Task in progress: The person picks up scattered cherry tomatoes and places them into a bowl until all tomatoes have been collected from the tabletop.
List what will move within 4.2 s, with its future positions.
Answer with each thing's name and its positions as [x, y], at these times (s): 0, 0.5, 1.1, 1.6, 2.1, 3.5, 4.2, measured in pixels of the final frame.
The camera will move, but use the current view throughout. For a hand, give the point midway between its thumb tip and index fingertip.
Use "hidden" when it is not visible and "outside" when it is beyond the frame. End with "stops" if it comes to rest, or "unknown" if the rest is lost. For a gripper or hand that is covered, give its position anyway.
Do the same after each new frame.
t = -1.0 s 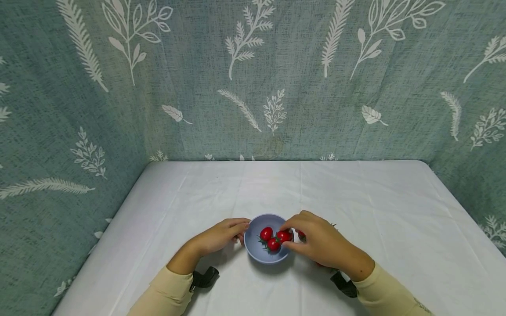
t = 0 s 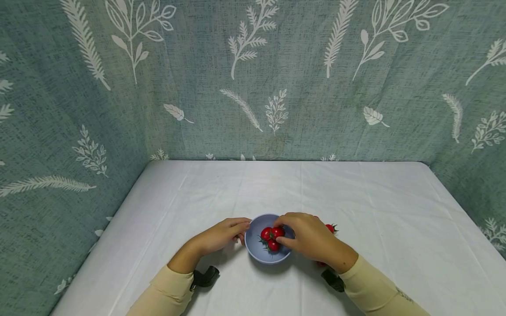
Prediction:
right hand: [268, 235] [267, 235] [267, 236] [266, 236] [267, 235] [299, 220] [304, 220]

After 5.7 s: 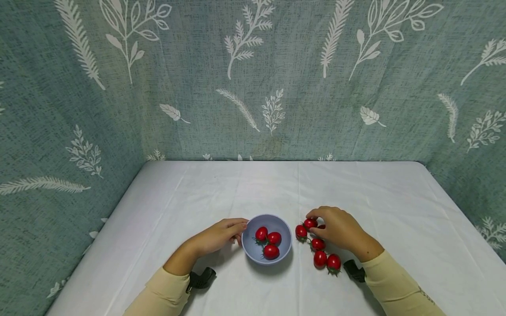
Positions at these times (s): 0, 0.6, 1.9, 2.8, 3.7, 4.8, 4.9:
red cherry tomato: [310, 224] [311, 224] [298, 223] [285, 236] [276, 240] stops
right hand: [302, 225] [302, 226] [290, 224] [275, 237] [267, 243] stops

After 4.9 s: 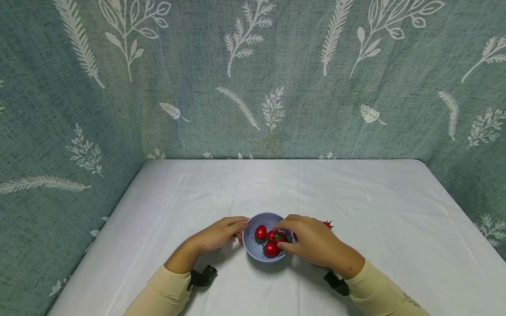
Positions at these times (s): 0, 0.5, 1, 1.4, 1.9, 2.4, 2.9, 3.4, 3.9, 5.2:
red cherry tomato: [326, 226] [326, 226] [326, 226] [326, 226] [326, 226] [326, 226] [322, 226] [323, 227] [322, 224] [314, 220]
right hand: [268, 238] [281, 230] [296, 221] [306, 219] [312, 223] [315, 226] [315, 227] [315, 228] [315, 225] [308, 222]

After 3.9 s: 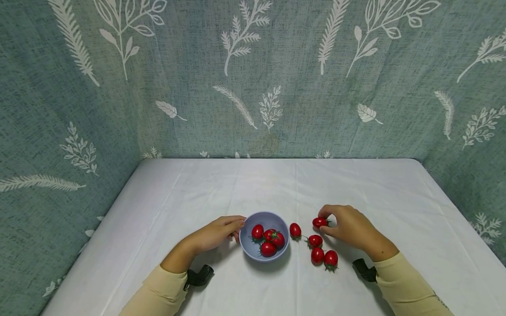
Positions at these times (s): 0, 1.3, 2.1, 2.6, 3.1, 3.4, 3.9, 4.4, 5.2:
red cherry tomato: [319, 223] [311, 219] [300, 226] [285, 231] [271, 227] [267, 227] [265, 227] [264, 225] [265, 221]
right hand: [312, 224] [305, 221] [294, 228] [279, 232] [265, 229] [261, 227] [259, 227] [258, 225] [273, 223]

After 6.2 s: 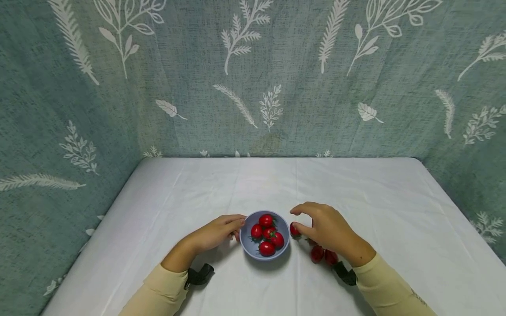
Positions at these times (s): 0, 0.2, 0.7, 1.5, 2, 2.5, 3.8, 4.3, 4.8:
right hand: [285, 219] [285, 220] [286, 225] [287, 229] [287, 230] [287, 230] [289, 226] [289, 224] [289, 222]

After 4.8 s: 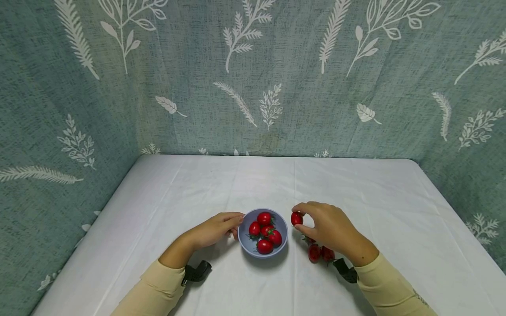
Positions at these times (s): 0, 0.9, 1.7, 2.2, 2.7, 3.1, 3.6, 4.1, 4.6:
red cherry tomato: [296, 219] [294, 216] [284, 219] [277, 221] [267, 225] [258, 229] [254, 233] stops
right hand: [288, 220] [285, 216] [275, 220] [268, 221] [257, 225] [250, 229] [244, 235] stops

